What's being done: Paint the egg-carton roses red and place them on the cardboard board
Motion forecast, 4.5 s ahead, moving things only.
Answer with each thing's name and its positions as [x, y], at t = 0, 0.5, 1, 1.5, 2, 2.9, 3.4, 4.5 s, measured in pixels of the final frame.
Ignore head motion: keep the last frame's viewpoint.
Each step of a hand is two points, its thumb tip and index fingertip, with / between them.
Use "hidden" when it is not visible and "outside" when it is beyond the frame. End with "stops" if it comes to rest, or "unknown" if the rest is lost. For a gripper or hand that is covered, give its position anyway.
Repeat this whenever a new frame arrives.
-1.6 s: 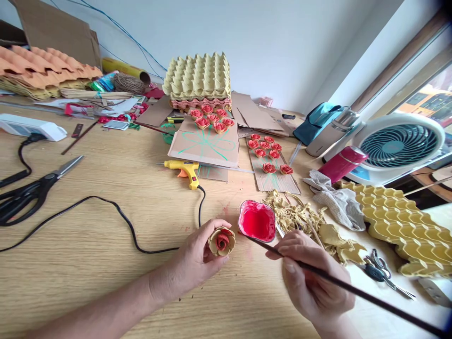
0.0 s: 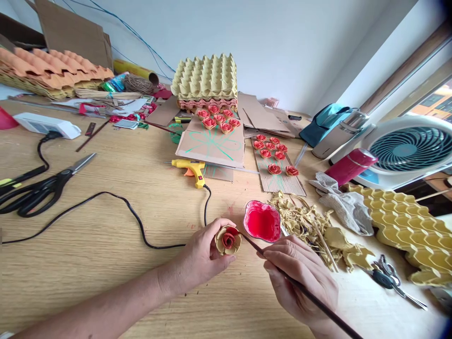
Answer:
long dark paintbrush: [300, 286] [330, 276] [334, 243] [318, 226] [335, 259] [336, 260] [340, 242] [344, 257]
right hand: [270, 259]/[261, 264] [284, 251]/[274, 252] [285, 234]/[276, 235] [282, 230]/[278, 236] [276, 245]/[269, 241] [279, 244]/[270, 245] [289, 232]/[281, 235] [293, 245]/[278, 244]

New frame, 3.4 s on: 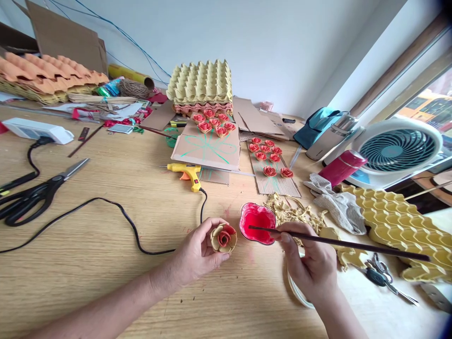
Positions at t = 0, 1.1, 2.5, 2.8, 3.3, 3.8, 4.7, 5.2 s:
long dark paintbrush: [332, 242] [335, 257] [332, 276] [335, 266] [338, 264] [341, 256] [309, 232] [336, 273]
left hand: [234, 258]/[229, 232] [232, 261]/[234, 238] [237, 264]/[237, 238] [236, 265]/[236, 238] [235, 261]/[235, 233] [234, 259]/[228, 234] [230, 261]/[227, 237] [229, 260]/[229, 238]
right hand: [283, 234]/[276, 237] [287, 246]/[273, 246] [281, 254]/[265, 253] [283, 251]/[272, 251] [285, 249]/[272, 249] [294, 244]/[282, 240] [276, 234]/[268, 241] [284, 258]/[271, 253]

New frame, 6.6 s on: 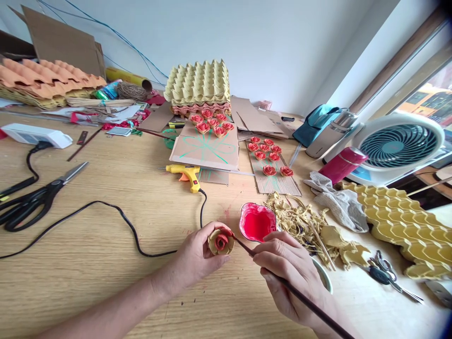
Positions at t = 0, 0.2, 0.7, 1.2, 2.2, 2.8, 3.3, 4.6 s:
long dark paintbrush: [293, 289] [291, 289] [285, 290] [317, 253] [330, 268] [318, 282] [298, 287] [327, 278]
right hand: [267, 267]/[253, 271] [265, 267]/[252, 269] [262, 265]/[249, 272] [274, 239]/[266, 245] [272, 248]/[264, 247] [271, 254]/[261, 255] [267, 264]/[252, 265] [278, 247]/[266, 250]

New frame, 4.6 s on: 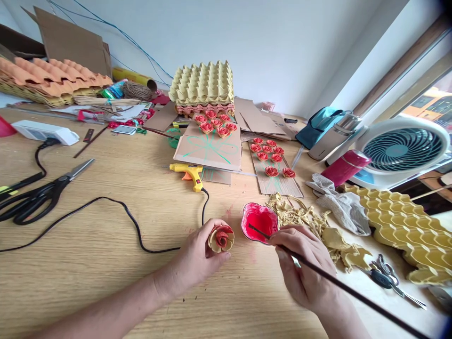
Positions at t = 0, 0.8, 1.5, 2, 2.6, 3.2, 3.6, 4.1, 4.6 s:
partly painted egg-carton rose: [222, 238] [222, 236] [223, 241] [223, 240] [223, 238] [223, 239] [223, 240] [220, 236] [215, 225]
long dark paintbrush: [328, 278] [343, 240] [285, 287] [280, 289] [296, 287] [322, 285] [309, 286] [337, 271] [332, 255]
left hand: [227, 253]/[227, 234] [232, 253]/[228, 227] [229, 256]/[230, 234] [232, 255]/[229, 233] [232, 255]/[227, 233] [231, 257]/[228, 234] [228, 256]/[229, 235] [232, 254]/[225, 230] [225, 239]/[218, 222]
right hand: [280, 246]/[268, 250] [288, 237]/[282, 242] [260, 263]/[247, 263] [259, 266]/[245, 268] [269, 261]/[254, 264] [273, 257]/[260, 259] [268, 257]/[256, 259] [281, 244]/[271, 248] [290, 232]/[278, 229]

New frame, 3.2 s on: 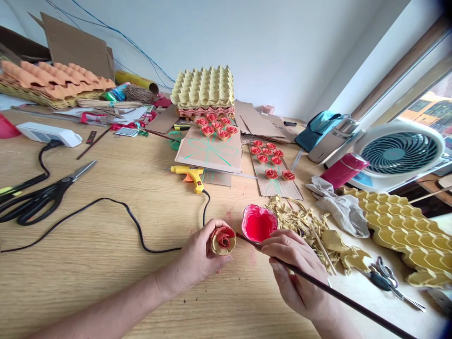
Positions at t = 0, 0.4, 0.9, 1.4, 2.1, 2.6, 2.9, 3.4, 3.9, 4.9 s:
partly painted egg-carton rose: [223, 240] [224, 241] [221, 238] [215, 227] [218, 231] [219, 235] [221, 240] [222, 239] [222, 239] [219, 234]
long dark paintbrush: [321, 285] [309, 287] [336, 271] [331, 256] [311, 226] [346, 241] [336, 288] [316, 292] [315, 291] [336, 282]
left hand: [232, 258]/[228, 236] [229, 258]/[230, 236] [232, 256]/[225, 232] [226, 240]/[219, 224] [231, 246]/[222, 225] [232, 252]/[222, 229] [232, 257]/[228, 233] [235, 257]/[229, 233] [235, 257]/[230, 234] [237, 251]/[226, 232]
right hand: [273, 258]/[261, 260] [269, 258]/[256, 260] [281, 245]/[272, 249] [290, 234]/[278, 230] [283, 231]/[278, 239] [292, 237]/[285, 241] [280, 259]/[266, 259] [273, 263]/[259, 265] [272, 261]/[258, 264] [278, 260]/[265, 260]

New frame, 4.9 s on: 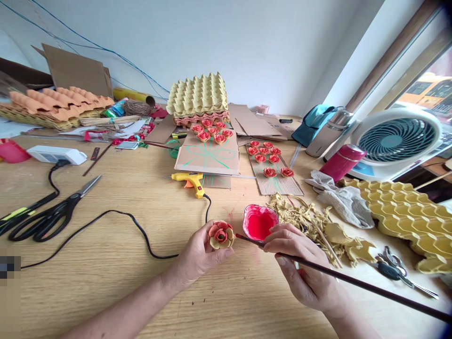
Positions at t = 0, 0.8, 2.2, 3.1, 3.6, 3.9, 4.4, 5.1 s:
partly painted egg-carton rose: [221, 235] [224, 238] [230, 246] [230, 250] [230, 249] [231, 247] [230, 246] [229, 244]
long dark paintbrush: [333, 273] [341, 255] [333, 273] [320, 288] [309, 290] [328, 283] [319, 286] [311, 288]
left hand: [240, 250]/[228, 234] [242, 254]/[229, 231] [237, 262]/[237, 237] [238, 267]/[240, 241] [238, 266]/[238, 240] [238, 265]/[237, 239] stops
right hand: [278, 256]/[266, 257] [288, 238]/[279, 243] [278, 256]/[266, 258] [264, 260]/[250, 265] [267, 264]/[252, 266] [276, 260]/[264, 263] [272, 261]/[259, 263] [271, 263]/[257, 267]

